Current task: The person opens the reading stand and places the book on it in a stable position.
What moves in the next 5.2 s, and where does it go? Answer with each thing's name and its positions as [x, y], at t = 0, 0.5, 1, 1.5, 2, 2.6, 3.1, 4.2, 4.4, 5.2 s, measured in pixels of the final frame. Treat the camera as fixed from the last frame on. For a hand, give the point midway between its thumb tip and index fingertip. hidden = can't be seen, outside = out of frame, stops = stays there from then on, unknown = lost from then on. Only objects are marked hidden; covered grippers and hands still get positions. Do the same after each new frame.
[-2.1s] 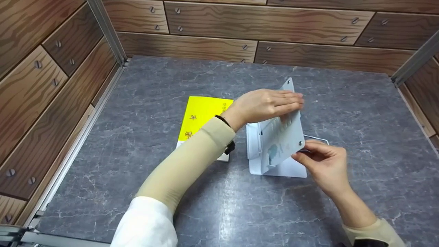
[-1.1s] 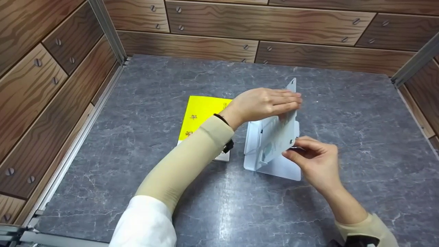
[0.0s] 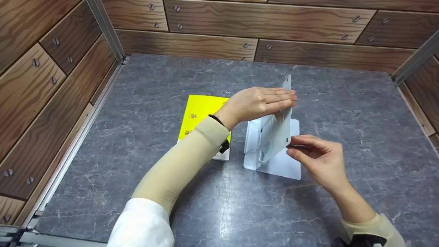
left hand: [294, 112] [293, 112] [292, 115] [292, 121] [289, 121] [289, 121] [295, 138] [294, 142] stops
right hand: [295, 149] [301, 148] [311, 148] [312, 148] [317, 148] [324, 144] [324, 144] [330, 148] [330, 151] [330, 154]

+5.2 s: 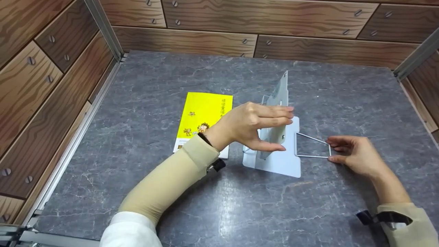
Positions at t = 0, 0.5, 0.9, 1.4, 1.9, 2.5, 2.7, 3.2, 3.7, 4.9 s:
right hand: [331, 151] [330, 150] [333, 150] [332, 150] [332, 145] [329, 138] [326, 137] [321, 135] [315, 133] [304, 131]

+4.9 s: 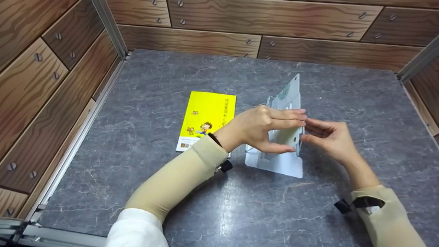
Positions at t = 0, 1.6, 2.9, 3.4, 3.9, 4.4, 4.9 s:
light blue folding reading stand: [281, 131] [284, 129] [291, 129] stops
left hand: [304, 141] [311, 144] [320, 150] [322, 150] [321, 149] [315, 147] [305, 143]

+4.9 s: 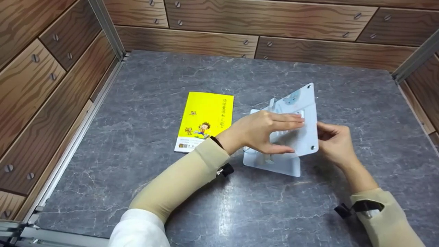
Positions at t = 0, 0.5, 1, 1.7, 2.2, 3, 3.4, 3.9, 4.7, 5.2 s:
left hand: [303, 142] [295, 140] [285, 131] [284, 111] [289, 104] [296, 97] [298, 99] [297, 99] [294, 99] [286, 97]
right hand: [311, 134] [313, 133] [319, 135] [330, 143] [330, 146] [323, 147] [320, 149] [321, 149] [326, 147] [332, 141]

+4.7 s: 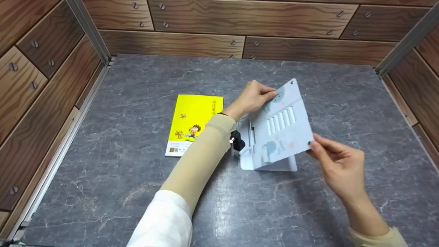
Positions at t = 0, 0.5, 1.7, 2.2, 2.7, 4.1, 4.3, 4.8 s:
left hand: [282, 97] [274, 96] [264, 98] [260, 99] [258, 101] [255, 105] stops
right hand: [315, 144] [320, 138] [325, 127] [325, 122] [326, 119] [326, 112] [326, 110] [325, 108]

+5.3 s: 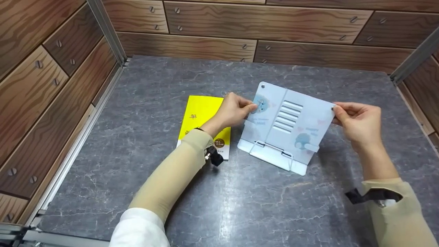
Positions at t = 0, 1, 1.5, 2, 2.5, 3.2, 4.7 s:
left hand: [262, 111] [261, 113] [261, 114] [261, 115] [261, 116] [260, 117] [229, 108]
right hand: [334, 110] [333, 105] [332, 104] [331, 102] [331, 101] [329, 99] [318, 112]

